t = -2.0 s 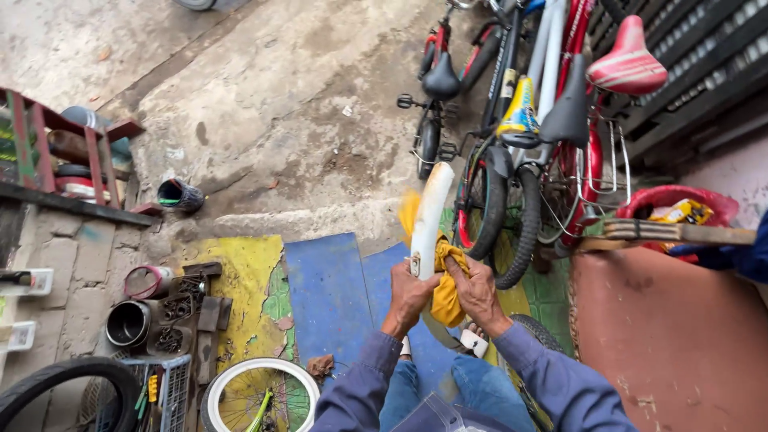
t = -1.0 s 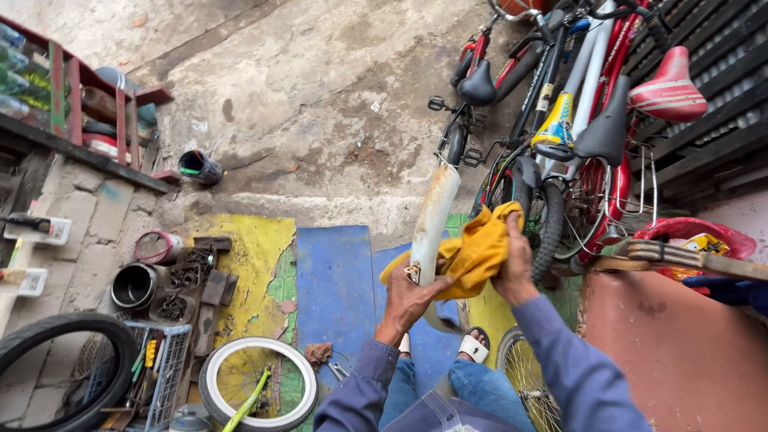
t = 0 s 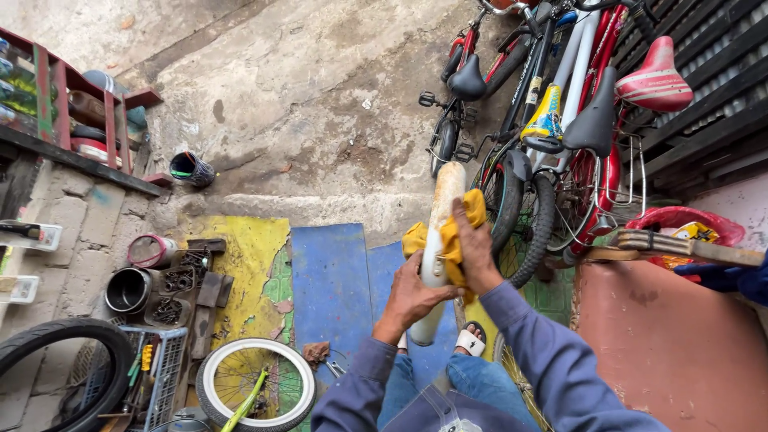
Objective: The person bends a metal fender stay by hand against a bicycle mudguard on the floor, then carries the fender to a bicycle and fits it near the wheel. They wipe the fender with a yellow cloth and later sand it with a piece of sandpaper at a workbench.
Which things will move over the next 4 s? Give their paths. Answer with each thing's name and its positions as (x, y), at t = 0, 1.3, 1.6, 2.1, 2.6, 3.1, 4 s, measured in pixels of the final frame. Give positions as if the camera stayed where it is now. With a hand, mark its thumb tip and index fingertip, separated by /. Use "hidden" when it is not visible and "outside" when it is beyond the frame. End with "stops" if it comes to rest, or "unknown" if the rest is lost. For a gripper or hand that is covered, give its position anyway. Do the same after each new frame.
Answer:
white bicycle fender: (434, 262) (427, 259) (431, 252) (419, 254) (401, 246) (382, 253) (364, 238)
yellow cloth: (454, 240) (461, 247) (430, 240) (470, 236) (426, 297) (424, 283) (409, 256)
left hand: (454, 283)/(439, 256) (431, 255)/(427, 256) (444, 262)/(425, 257) (424, 258)/(420, 258) (383, 227)/(383, 223) (314, 227)/(342, 223) (358, 237)/(385, 219)
right hand: (456, 206)/(454, 215) (472, 215)/(476, 222) (428, 246)/(434, 217) (492, 197)/(476, 200) (418, 276)/(427, 259) (404, 292)/(416, 253) (386, 262)/(387, 224)

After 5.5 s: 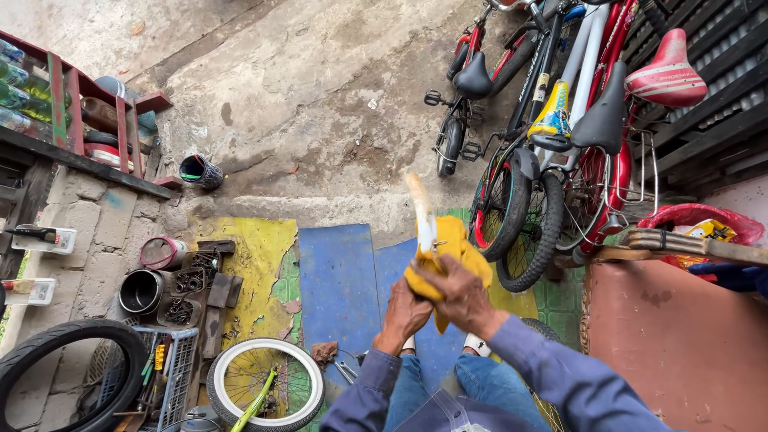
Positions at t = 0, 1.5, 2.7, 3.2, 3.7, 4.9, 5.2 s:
white bicycle fender: (426, 246) (427, 241) (387, 258) (413, 264) (444, 238) (267, 401) outside
yellow cloth: (446, 262) (449, 240) (475, 300) (469, 321) (691, 343) hidden hidden
left hand: (430, 289)/(426, 266) (407, 255)/(438, 238) (335, 229)/(360, 217) (371, 229)/(397, 220) (447, 242)/(460, 240) (297, 410)/(290, 405) outside
right hand: (434, 290)/(416, 262) (425, 256)/(432, 222) (483, 322)/(465, 300) (481, 306)/(475, 284) (719, 351)/(730, 344) (272, 357)/(281, 357) outside

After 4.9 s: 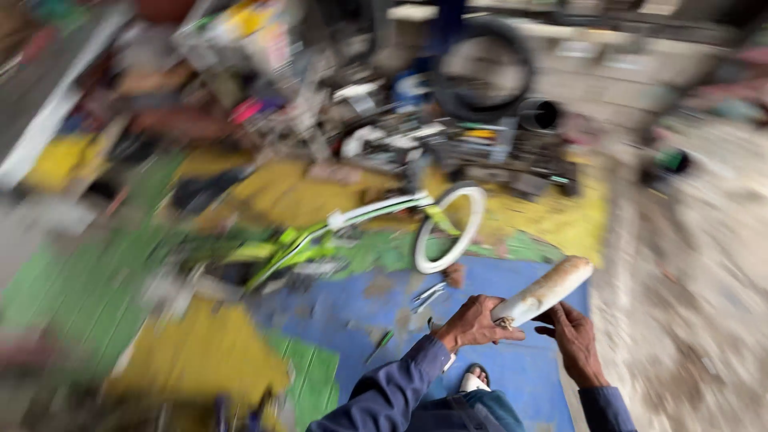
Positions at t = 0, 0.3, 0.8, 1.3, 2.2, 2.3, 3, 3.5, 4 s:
white bicycle fender: (528, 302) (430, 301) (173, 346) outside outside outside outside outside outside
left hand: (521, 337)/(513, 318) (453, 333)/(442, 316) (280, 329)/(279, 326) (142, 318)/(148, 318) outside outside outside outside outside
right hand: (554, 301)/(540, 300) (460, 284)/(453, 287) (288, 287)/(292, 289) (149, 283)/(159, 289) outside outside outside outside outside

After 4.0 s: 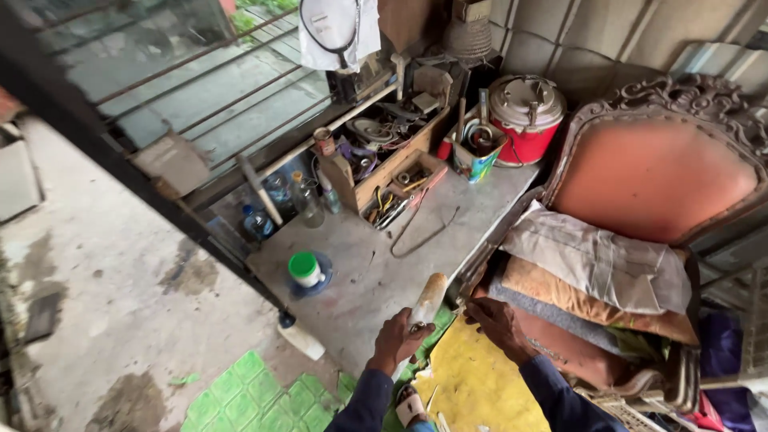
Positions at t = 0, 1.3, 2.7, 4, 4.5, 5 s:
white bicycle fender: (421, 314) (419, 266) (387, 318) stops
maroon sandpaper sheet: hidden hidden (456, 208) (447, 217) stops
left hand: (436, 329)/(413, 319) (425, 283)/(411, 273) (453, 198)/(446, 197) (442, 208)/(441, 206) (434, 215)/(433, 213) (442, 209)/(441, 209)
right hand: (469, 305)/(467, 304) (485, 145)/(485, 141) (460, 200)/(459, 201) (471, 148)/(466, 147) (470, 152)/(471, 152) (449, 204)/(446, 203)

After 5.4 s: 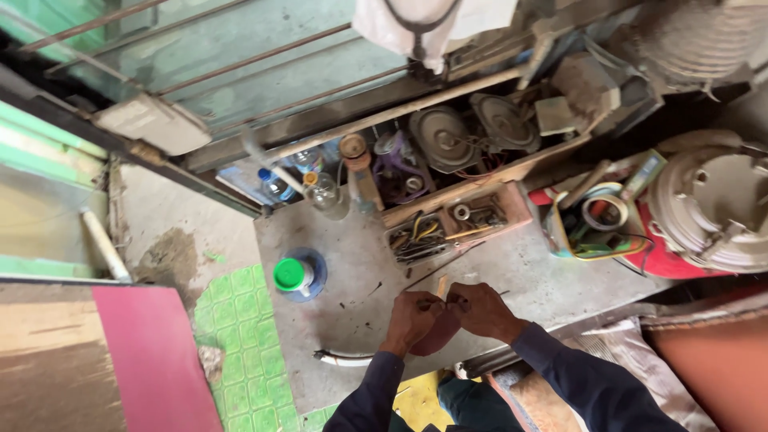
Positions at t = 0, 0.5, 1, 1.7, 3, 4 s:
maroon sandpaper sheet: (437, 330) (403, 347) (287, 415) outside outside outside
left hand: (440, 305)/(439, 303) (398, 321)/(398, 318) (272, 392)/(275, 385) outside outside outside
right hand: (452, 306)/(452, 301) (412, 318)/(408, 314) (285, 383)/(285, 378) outside outside outside

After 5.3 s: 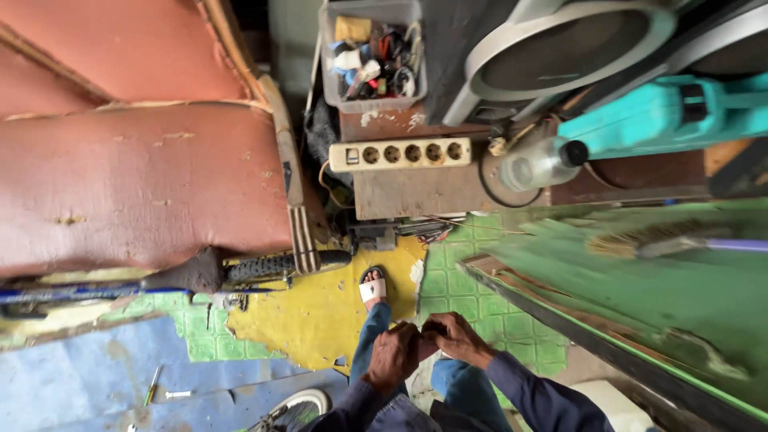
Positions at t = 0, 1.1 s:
maroon sandpaper sheet: (424, 347) (388, 331)
left hand: (419, 339)/(416, 339) (382, 320)/(385, 316)
right hand: (429, 335)/(427, 333) (417, 245)/(422, 243)

